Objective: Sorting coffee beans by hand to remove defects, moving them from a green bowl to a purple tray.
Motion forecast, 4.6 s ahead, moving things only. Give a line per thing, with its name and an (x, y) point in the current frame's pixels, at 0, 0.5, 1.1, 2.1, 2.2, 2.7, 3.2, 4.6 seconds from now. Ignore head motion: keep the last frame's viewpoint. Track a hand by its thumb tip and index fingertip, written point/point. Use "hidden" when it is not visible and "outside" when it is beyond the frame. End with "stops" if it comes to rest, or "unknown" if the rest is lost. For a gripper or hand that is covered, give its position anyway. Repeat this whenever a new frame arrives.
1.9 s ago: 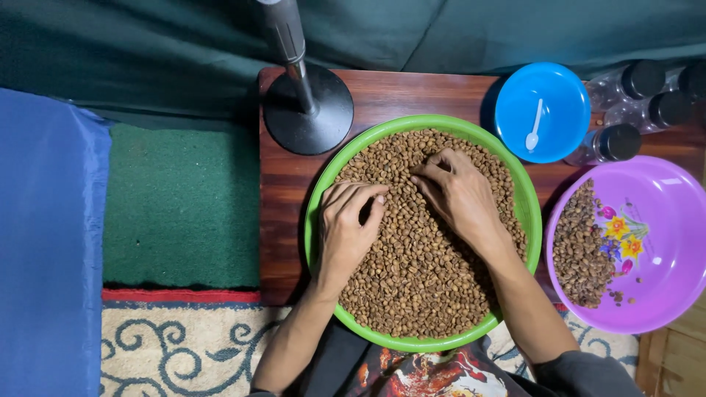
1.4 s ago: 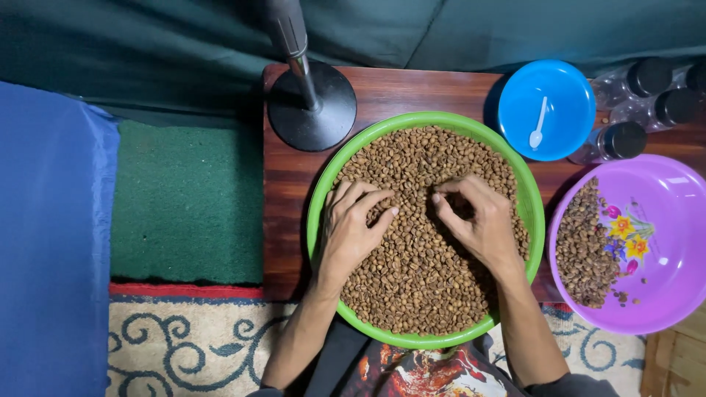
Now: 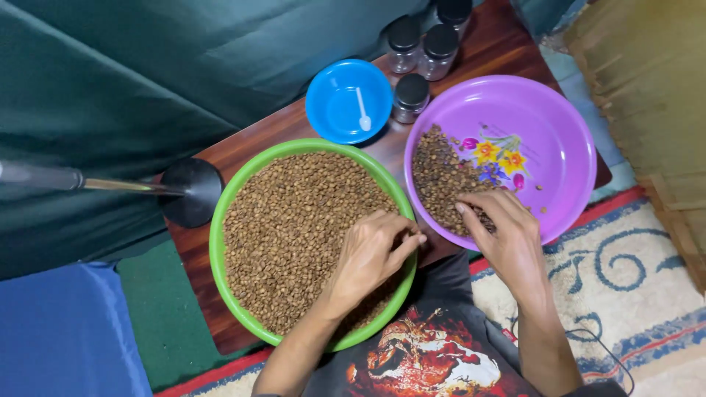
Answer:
left hand: (420, 237)/(416, 234) (416, 241)/(406, 206) (336, 290)/(319, 248) (222, 265)/(235, 239) (222, 266)/(236, 238) (255, 255)/(252, 240) (258, 252)/(258, 240) (263, 255)/(265, 245)
right hand: (456, 211)/(455, 201) (444, 242)/(430, 233) (331, 248)/(308, 230) (258, 272)/(261, 239) (267, 292)/(265, 252) (332, 250)/(311, 239) (329, 229)/(318, 227) (294, 234)/(306, 235)

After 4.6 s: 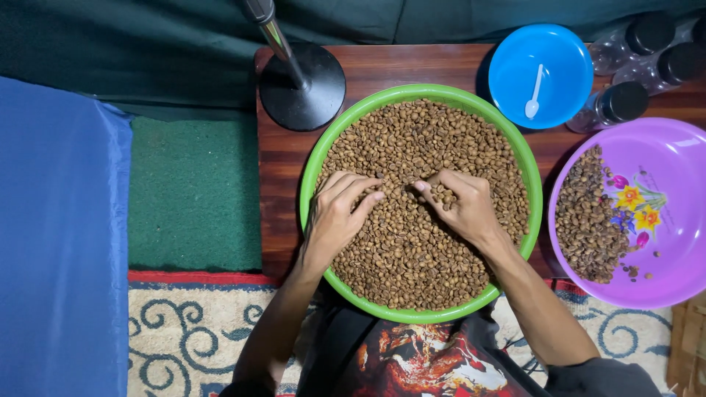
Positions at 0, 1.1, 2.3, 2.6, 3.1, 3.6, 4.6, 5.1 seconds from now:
small handful of coffee beans: hidden (411, 186) (391, 189) (376, 186) (393, 172) hidden hidden hidden
left hand: (380, 194)/(382, 184) (426, 191)/(416, 193) (418, 172)/(394, 196) (402, 169)/(390, 190) (411, 173)/(410, 160) (394, 190)/(412, 162) (374, 186)/(374, 172) (351, 168)/(365, 161)
right hand: (418, 186)/(428, 193) (497, 204)/(486, 184) (458, 195)/(457, 178) (433, 195)/(427, 187) (429, 214)/(424, 197) (409, 220)/(406, 211) (427, 193)/(425, 190) (399, 169)/(393, 159)

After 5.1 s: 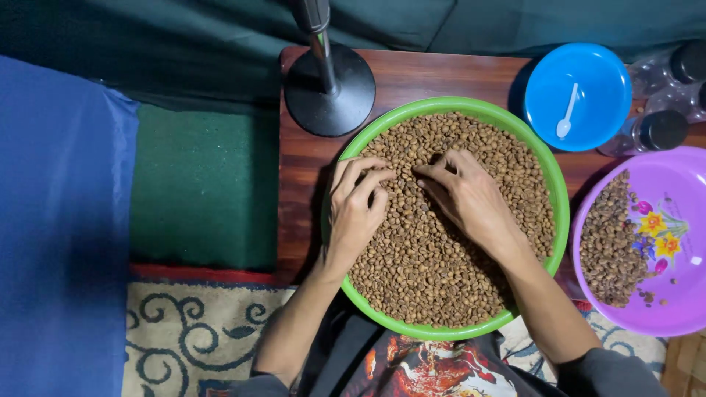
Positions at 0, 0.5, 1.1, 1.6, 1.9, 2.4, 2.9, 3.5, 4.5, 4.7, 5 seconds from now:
dark coffee bean: hidden (433, 184) (435, 180) (437, 176) (444, 172) (455, 173) (547, 224) hidden hidden hidden hidden
left hand: (378, 183)/(393, 177) (400, 189)/(405, 184) (406, 187)/(401, 183) (399, 166)/(402, 159) (405, 157)/(404, 146) (423, 151)/(420, 149) (526, 248)/(522, 244) (636, 279)/(651, 246) (465, 226)/(468, 181) (483, 210)/(481, 166) (474, 192)/(471, 149)
right hand: (426, 187)/(420, 175) (440, 189)/(439, 181) (430, 178)/(427, 169) (444, 181)/(442, 174) (449, 178)/(448, 170) (461, 179)/(459, 171) (556, 231)/(548, 223) (678, 289)/(683, 277) (547, 205)/(545, 191) (545, 194)/(547, 174) (534, 190)/(540, 174)

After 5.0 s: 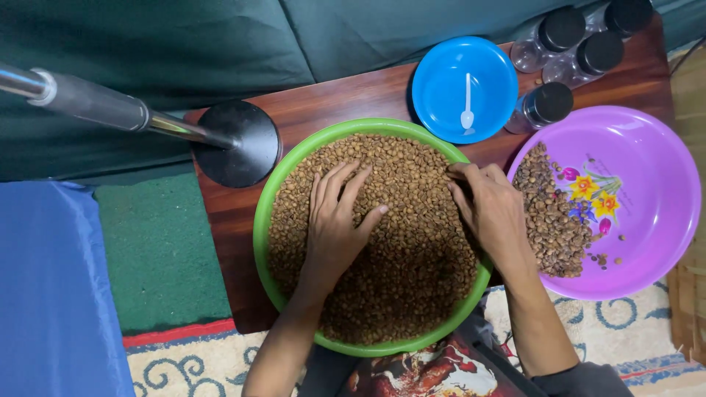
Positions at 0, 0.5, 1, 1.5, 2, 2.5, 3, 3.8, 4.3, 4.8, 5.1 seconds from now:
left hand: (386, 206)/(371, 167) (370, 199)/(365, 178) (372, 197)/(365, 181) (374, 209)/(381, 196) (371, 242)/(382, 231) (374, 236)/(379, 230) (412, 242)/(412, 235) (501, 247)/(505, 211) (366, 254)/(360, 228) (347, 233)/(354, 222) (332, 229)/(343, 219)
right hand: (452, 187)/(454, 170) (452, 185)/(443, 172) (429, 185)/(428, 180) (423, 186)/(425, 182) (424, 186)/(423, 184) (425, 189)/(425, 186) (443, 252)/(441, 249) (555, 248)/(558, 237) (426, 259)/(413, 249) (407, 239)/(402, 227) (385, 240)/(377, 228)

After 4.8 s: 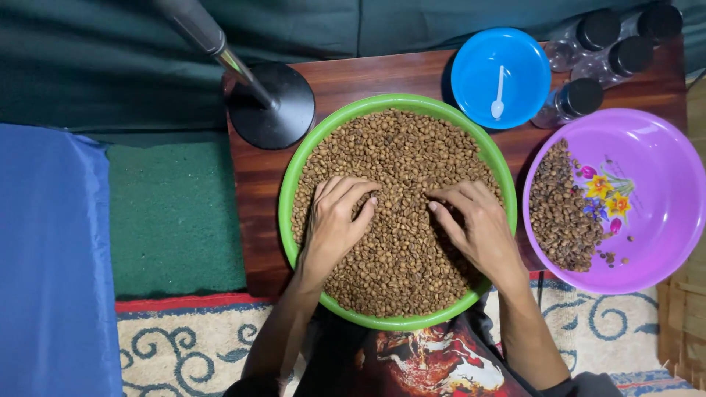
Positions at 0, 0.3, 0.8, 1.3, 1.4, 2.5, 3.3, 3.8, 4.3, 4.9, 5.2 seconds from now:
left hand: (373, 200)/(381, 189) (358, 194)/(370, 186) (366, 200)/(372, 192) (369, 198)/(374, 195) (368, 196)/(373, 193) (397, 214)/(399, 206) (403, 209)/(406, 206) (509, 231)/(509, 226) (560, 243)/(567, 218) (427, 245)/(425, 219) (398, 209)/(398, 193)
right hand: (432, 209)/(427, 199) (410, 209)/(402, 198) (412, 200)/(412, 195) (407, 207)/(403, 201) (406, 210)/(400, 203) (431, 202)/(425, 195) (453, 218)/(446, 210) (550, 229)/(544, 218) (623, 241)/(628, 228) (455, 232)/(435, 219) (474, 203)/(471, 187)

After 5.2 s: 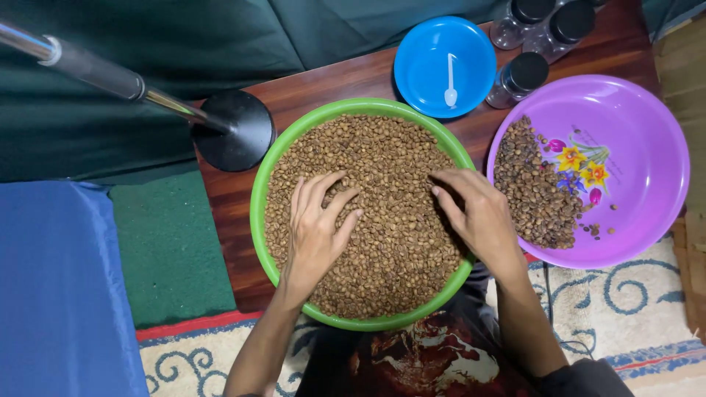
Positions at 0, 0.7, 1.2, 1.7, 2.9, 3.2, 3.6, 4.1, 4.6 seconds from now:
left hand: (359, 210)/(358, 193) (367, 194)/(365, 178) (365, 197)/(363, 180) (366, 199)/(364, 181) (363, 196)/(367, 194) (354, 194)/(363, 189) (352, 194)/(358, 187) (325, 187)/(326, 181) (331, 206)/(336, 199)
right hand: (432, 193)/(428, 177) (408, 196)/(405, 177) (419, 191)/(420, 179) (412, 204)/(412, 197) (415, 185)/(417, 180) (404, 202)/(397, 196) (403, 187)/(397, 180) (362, 233)/(347, 228) (399, 203)/(392, 196)

